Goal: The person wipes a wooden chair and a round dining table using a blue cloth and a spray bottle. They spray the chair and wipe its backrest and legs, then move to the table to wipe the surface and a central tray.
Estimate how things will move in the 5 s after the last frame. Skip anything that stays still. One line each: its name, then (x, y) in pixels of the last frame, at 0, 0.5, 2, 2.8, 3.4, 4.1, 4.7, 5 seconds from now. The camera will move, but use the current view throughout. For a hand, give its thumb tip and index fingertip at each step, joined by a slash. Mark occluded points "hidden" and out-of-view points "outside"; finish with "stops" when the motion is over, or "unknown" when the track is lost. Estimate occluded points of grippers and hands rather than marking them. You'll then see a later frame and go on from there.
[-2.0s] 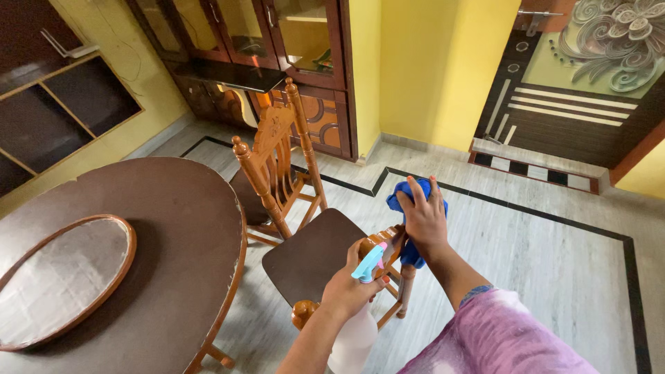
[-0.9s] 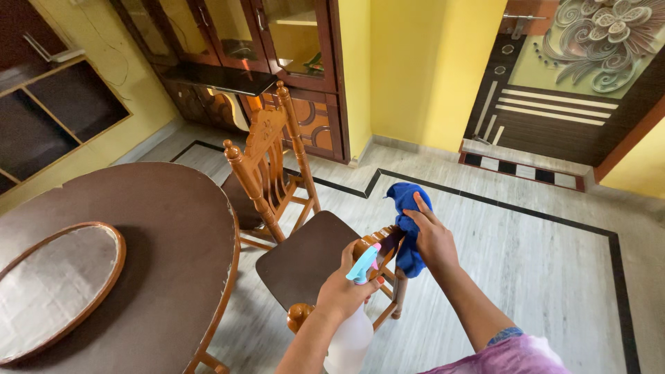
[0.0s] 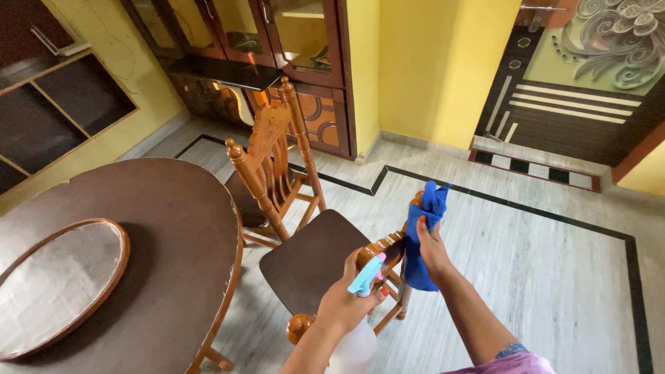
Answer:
blue cloth: (423, 235) (416, 234) (425, 230) (425, 255) (459, 278) (438, 254) (385, 268) (384, 268)
white spray bottle with blue and pink nozzle: (356, 320) (357, 318) (359, 320) (363, 323) (366, 312) (353, 323) (320, 342) (319, 343)
carved wooden chair with brown seat: (341, 270) (341, 270) (347, 268) (354, 275) (378, 275) (374, 268) (370, 271) (367, 274)
left hand: (388, 293)/(362, 250) (388, 297)/(357, 252) (388, 297)/(359, 255) (394, 296)/(366, 253) (402, 298)/(386, 252) (375, 298)/(361, 275) (340, 316)/(327, 285) (342, 315)/(330, 286)
right hand: (421, 219)/(426, 207) (410, 224)/(430, 212) (451, 187)/(423, 195) (457, 207)/(430, 211) (504, 244)/(479, 242) (400, 260)/(394, 238) (339, 291)/(323, 270) (350, 298)/(329, 280)

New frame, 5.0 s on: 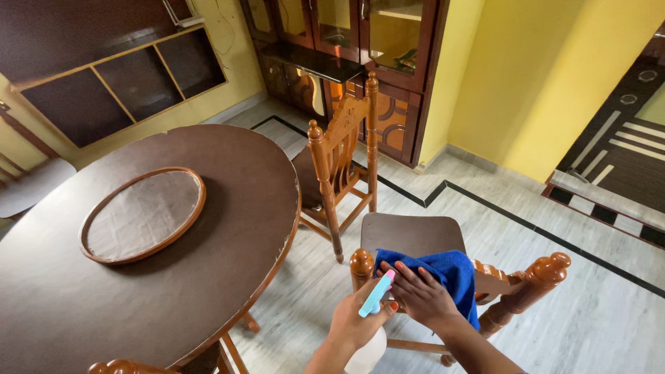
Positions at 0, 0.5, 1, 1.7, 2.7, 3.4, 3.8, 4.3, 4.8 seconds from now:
blue cloth: (442, 276) (460, 268) (454, 254) (452, 243) (445, 236) (430, 290) (403, 313) (345, 300) (302, 252)
white spray bottle with blue and pink nozzle: (369, 326) (384, 314) (382, 307) (377, 308) (375, 326) (347, 337) (326, 337) (280, 317) (229, 303)
carved wooden chair with brown seat: (428, 275) (431, 279) (425, 272) (423, 257) stops
left hand: (396, 307)/(389, 276) (411, 294)/(402, 263) (408, 287)/(399, 259) (403, 287)/(392, 264) (400, 304)/(389, 278) (368, 312)/(355, 288) (344, 314)/(328, 291) (294, 292)/(279, 273) (238, 273)/(227, 263)
right hand: (399, 296)/(383, 273) (414, 280)/(411, 255) (407, 262)/(412, 242) (434, 249)/(413, 229) (433, 262)/(428, 236) (432, 287)/(423, 265) (410, 289)/(416, 274) (361, 274)/(356, 272) (311, 224)/(308, 226)

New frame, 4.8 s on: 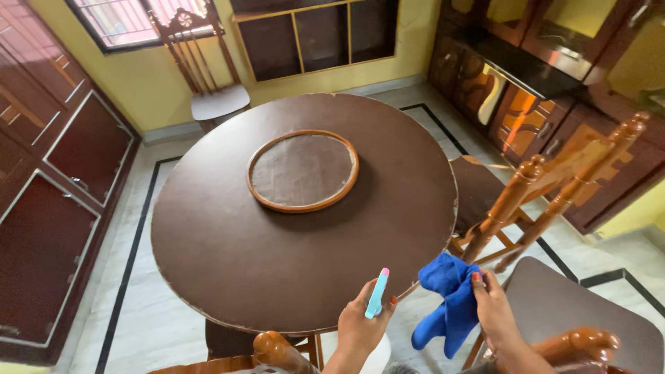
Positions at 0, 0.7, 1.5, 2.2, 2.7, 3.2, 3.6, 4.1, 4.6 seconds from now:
blue cloth: (449, 299) (392, 189) (388, 230) (389, 236) (386, 246) (363, 214) (357, 201) (380, 223) (367, 224)
white spray bottle with blue and pink nozzle: (374, 326) (336, 299) (341, 292) (353, 285) (354, 286) (342, 293) (328, 303) (336, 298) (337, 299)
left hand: (394, 300)/(383, 280) (348, 264)/(333, 260) (349, 260)/(333, 258) (362, 254)/(347, 250) (363, 256)/(347, 250) (348, 259)/(328, 255) (330, 269)/(310, 266) (339, 264)/(318, 262) (341, 267)/(319, 264)
right hand: (475, 275)/(465, 273) (398, 155)/(399, 156) (380, 269)/(373, 260) (413, 227)/(417, 216) (422, 225)/(434, 225) (363, 181)/(361, 180) (385, 163)/(383, 163) (397, 198)/(399, 189) (362, 256)/(354, 239)

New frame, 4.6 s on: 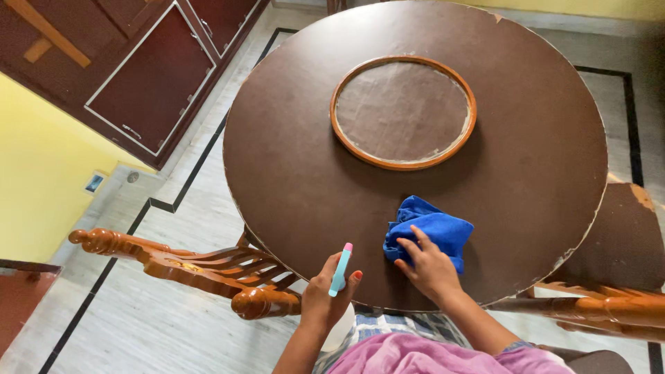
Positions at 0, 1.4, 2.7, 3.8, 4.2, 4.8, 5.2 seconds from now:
blue cloth: (428, 234) (462, 245) (417, 237) (420, 207) (452, 201) (489, 209) (450, 225)
white spray bottle with blue and pink nozzle: (338, 302) (343, 300) (348, 297) (361, 265) (365, 255) stops
left hand: (361, 273)/(344, 252) (366, 273)/(350, 253) (376, 269)/(361, 249) (391, 237)/(377, 224) (394, 227)/(381, 216) (395, 230)/(382, 218) (398, 233)/(387, 216)
right hand: (399, 263)/(402, 241) (455, 252)/(465, 229) (391, 257)/(398, 229) (400, 219)/(395, 200) (430, 209)/(429, 190) (458, 215)/(462, 195) (424, 235)/(425, 213)

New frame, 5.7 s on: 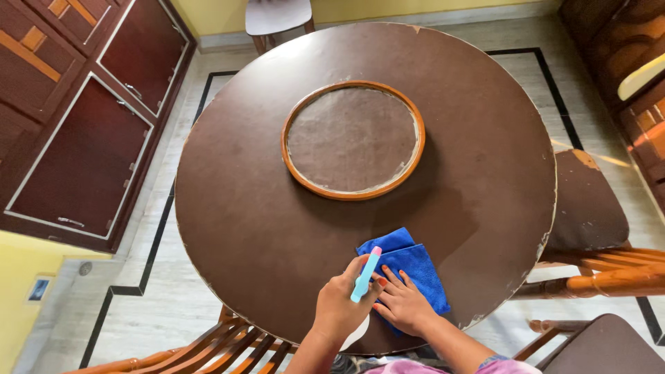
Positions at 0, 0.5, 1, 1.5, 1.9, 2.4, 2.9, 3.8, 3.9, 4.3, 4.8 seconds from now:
blue cloth: (405, 276) (451, 262) (489, 250) (446, 290) (440, 293) (449, 261) (449, 232) (410, 219) (425, 210) (514, 205) (523, 199)
white spray bottle with blue and pink nozzle: (357, 305) (356, 306) (340, 318) (307, 320) (334, 296) (347, 280) (339, 273) (376, 235) (376, 234) (378, 235) (395, 225)
left hand: (382, 282)/(376, 254) (381, 285)/(367, 260) (362, 300)/(347, 271) (328, 303)/(318, 273) (358, 277)/(346, 251) (378, 260)/(373, 238) (360, 244)/(349, 224) (398, 215)/(387, 195) (398, 212)/(385, 193) (401, 218)/(389, 200) (423, 212)/(416, 196)
right hand: (376, 307)/(371, 280) (434, 279)/(425, 258) (461, 261)/(458, 239) (425, 320)/(411, 293) (420, 320)/(414, 283) (428, 277)/(430, 249) (431, 249)/(432, 222) (396, 237)/(383, 215) (413, 227)/(403, 205) (490, 210)/(501, 190) (495, 199)/(508, 182)

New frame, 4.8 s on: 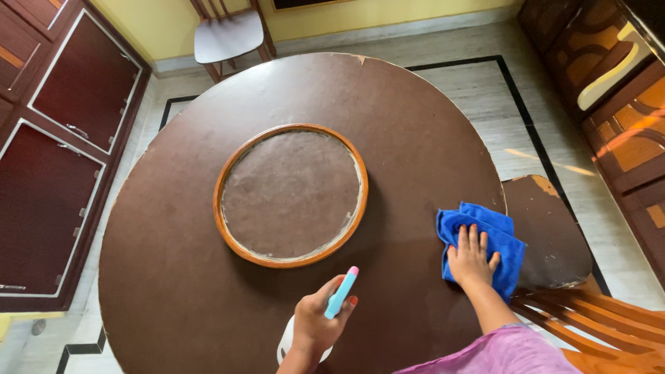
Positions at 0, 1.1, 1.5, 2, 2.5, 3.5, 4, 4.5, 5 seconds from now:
blue cloth: (480, 247) (397, 228) (477, 212) (446, 218) (380, 252) (476, 226) (444, 251) (410, 283) (447, 261)
white spray bottle with blue and pink nozzle: (318, 320) (332, 299) (331, 299) (333, 297) (330, 297) stops
left hand: (352, 299)/(345, 278) (357, 280)/(345, 256) (355, 278)/(343, 254) (358, 276)/(343, 253) (354, 274)/(339, 252) (347, 277)/(332, 254) stops
right hand: (451, 247)/(465, 227) (383, 247)/(379, 222) (453, 218)/(464, 197) (423, 229)/(429, 205) (358, 290)/(349, 261) (459, 237)/(469, 214) (420, 272)/(425, 243) (396, 318)/(389, 286) (432, 281)/(429, 252)

